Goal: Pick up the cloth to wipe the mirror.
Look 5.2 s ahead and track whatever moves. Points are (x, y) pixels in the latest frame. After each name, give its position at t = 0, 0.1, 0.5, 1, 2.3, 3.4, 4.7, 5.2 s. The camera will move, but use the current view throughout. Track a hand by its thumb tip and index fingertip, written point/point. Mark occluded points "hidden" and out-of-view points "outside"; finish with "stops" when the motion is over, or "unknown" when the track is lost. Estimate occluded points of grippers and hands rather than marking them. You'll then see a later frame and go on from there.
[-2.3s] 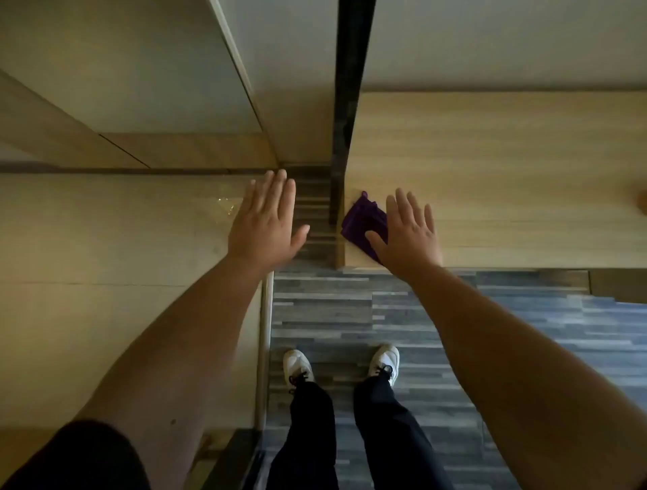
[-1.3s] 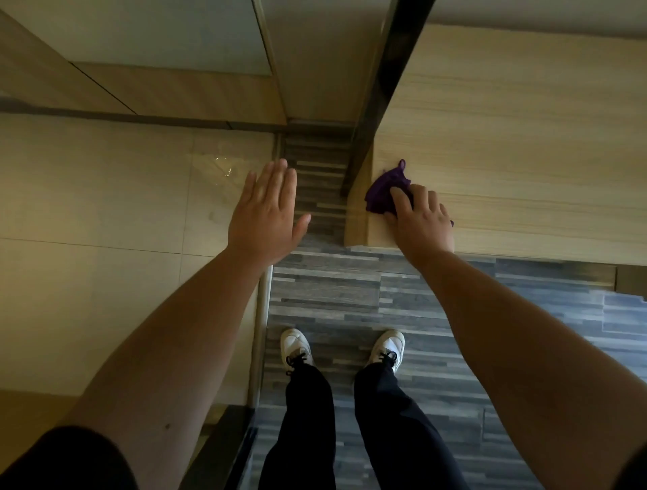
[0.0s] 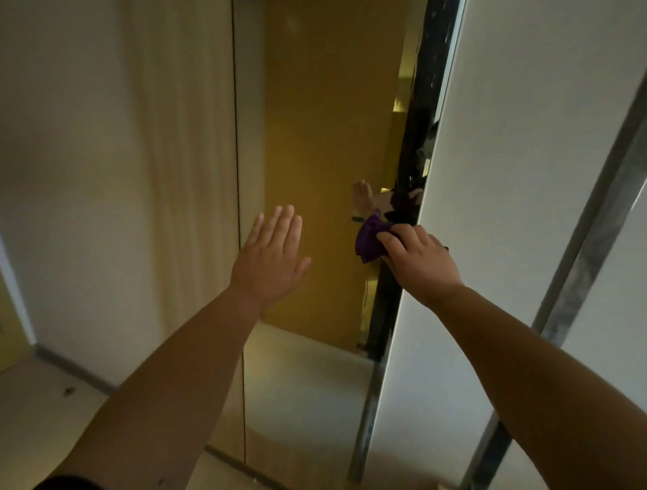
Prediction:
purple cloth: (378, 239) (379, 215) (382, 135) (380, 96) outside (388, 125) (337, 123) (332, 89)
left hand: (307, 255)/(290, 217) (305, 228)/(288, 188) (296, 150)/(272, 104) (308, 106)/(282, 68) (299, 29)/outside (299, 28)/outside (298, 29)/outside (269, 28)/(254, 0)
right hand: (391, 266)/(385, 236) (393, 241)/(385, 209) (398, 166)/(391, 132) (395, 125)/(387, 91) outside (401, 147)/(388, 118) (348, 149)/(332, 124) (346, 104)/(335, 77)

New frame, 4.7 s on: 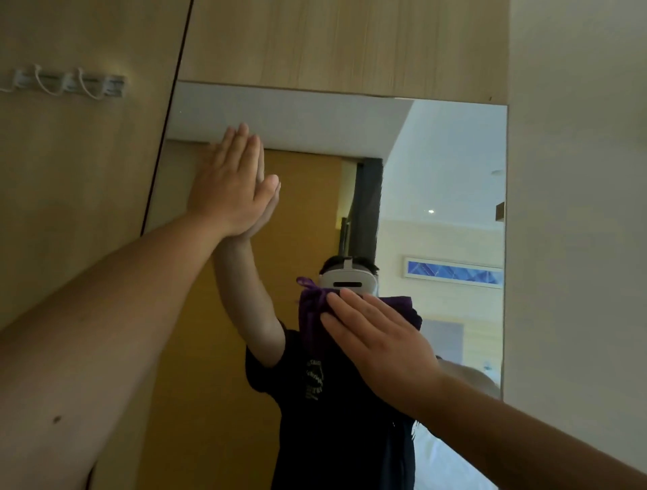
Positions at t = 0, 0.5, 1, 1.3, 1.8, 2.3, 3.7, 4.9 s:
purple cloth: (339, 313) (337, 261) (323, 89) (280, 232) (268, 314) (279, 78) (208, 176) (170, 332)
left hand: (273, 172)/(250, 133) (224, 165)/(203, 129) (217, 165)/(203, 130) (217, 164)/(204, 129) (213, 165)/(204, 132) (213, 165)/(202, 131) (148, 160)/(131, 123) (148, 161)/(135, 124)
right hand: (351, 352)/(324, 312) (349, 282)/(335, 243) (326, 95)/(324, 73) (297, 259)/(278, 228) (284, 347)/(258, 312) (288, 82)/(282, 54) (217, 192)/(212, 156) (191, 377)/(154, 344)

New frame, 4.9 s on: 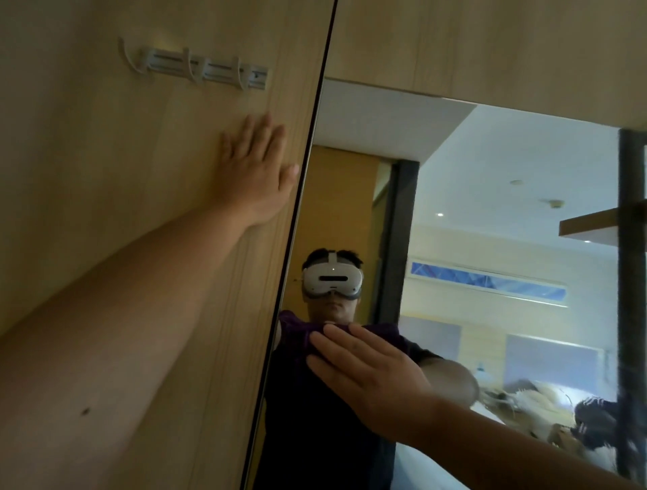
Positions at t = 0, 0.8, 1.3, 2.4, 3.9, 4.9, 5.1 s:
purple cloth: (318, 341) (427, 322) (525, 368) outside outside outside outside
left hand: (293, 161)/(278, 120) (284, 276)/(268, 233) (368, 409)/(350, 351) (351, 402)/(339, 348) (361, 406)/(346, 349) (359, 407)/(349, 353) (359, 409)/(350, 354)
right hand: (344, 390)/(309, 355) (439, 356)/(438, 311) (537, 399)/(544, 360) outside outside outside outside

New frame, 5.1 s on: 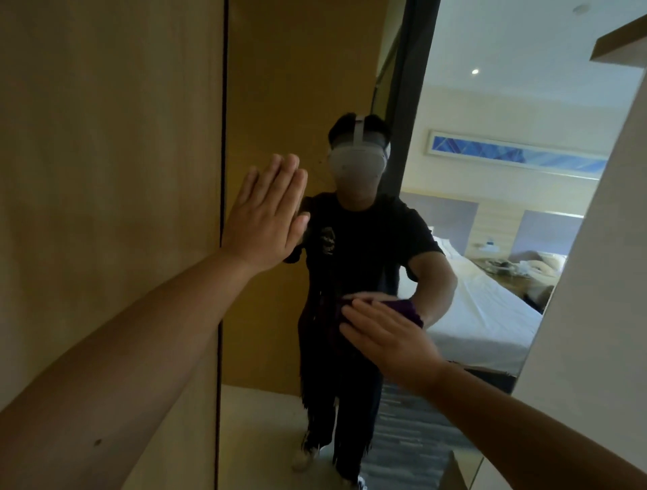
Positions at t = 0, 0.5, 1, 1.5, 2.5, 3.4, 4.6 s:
purple cloth: (369, 315) (313, 126) (287, 316) (260, 111) (249, 338) (380, 363) (453, 371)
left hand: (305, 211)/(298, 165) (213, 177)/(195, 136) (210, 178)/(193, 136) (211, 177)/(196, 136) (209, 180)/(194, 139) (280, 313)/(261, 271) (298, 397)/(278, 363)
right hand: (372, 347)/(345, 319) (336, 169)/(316, 118) (302, 347)/(274, 320) (286, 153)/(264, 96) (265, 363)/(238, 342) (393, 378)/(377, 357) (462, 380)/(458, 363)

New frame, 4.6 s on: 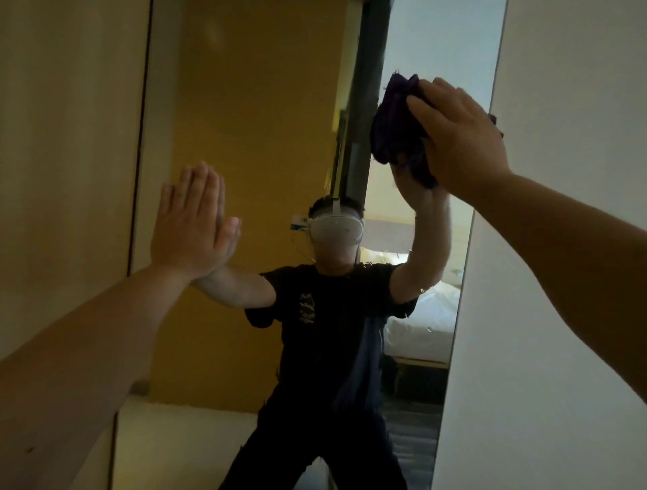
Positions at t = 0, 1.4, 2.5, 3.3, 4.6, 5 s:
purple cloth: (406, 119) (405, 107) (307, 270) (253, 264) (214, 191) (198, 319)
left hand: (235, 215)/(212, 174) (232, 213)/(211, 173) (229, 212)/(210, 172) (196, 198)/(189, 162) (123, 222)/(110, 183) (116, 226)/(109, 186)
right hand: (418, 133)/(410, 100) (419, 114)/(419, 81) (319, 286)/(307, 261) (260, 293)/(242, 260) (231, 223)/(209, 185) (206, 347)/(185, 323)

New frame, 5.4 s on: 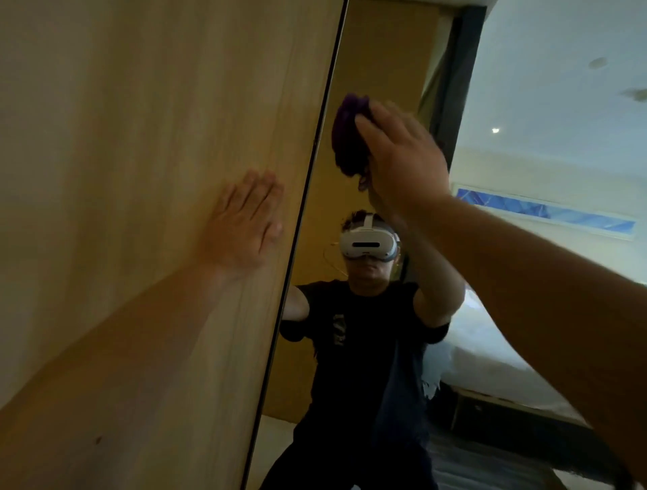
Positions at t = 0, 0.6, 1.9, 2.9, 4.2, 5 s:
purple cloth: (357, 134) (313, 314) (475, 394) (581, 391) (486, 476) (474, 413)
left hand: (277, 219)/(275, 183) (278, 221)/(274, 181) (351, 373)/(345, 321) (392, 418)/(390, 370) (394, 420)/(391, 371) (368, 416)/(368, 364)
right hand: (369, 167)/(363, 117) (323, 349)/(301, 313) (483, 418)/(471, 383) (581, 410)/(580, 384) outside/(475, 472) (485, 429)/(471, 402)

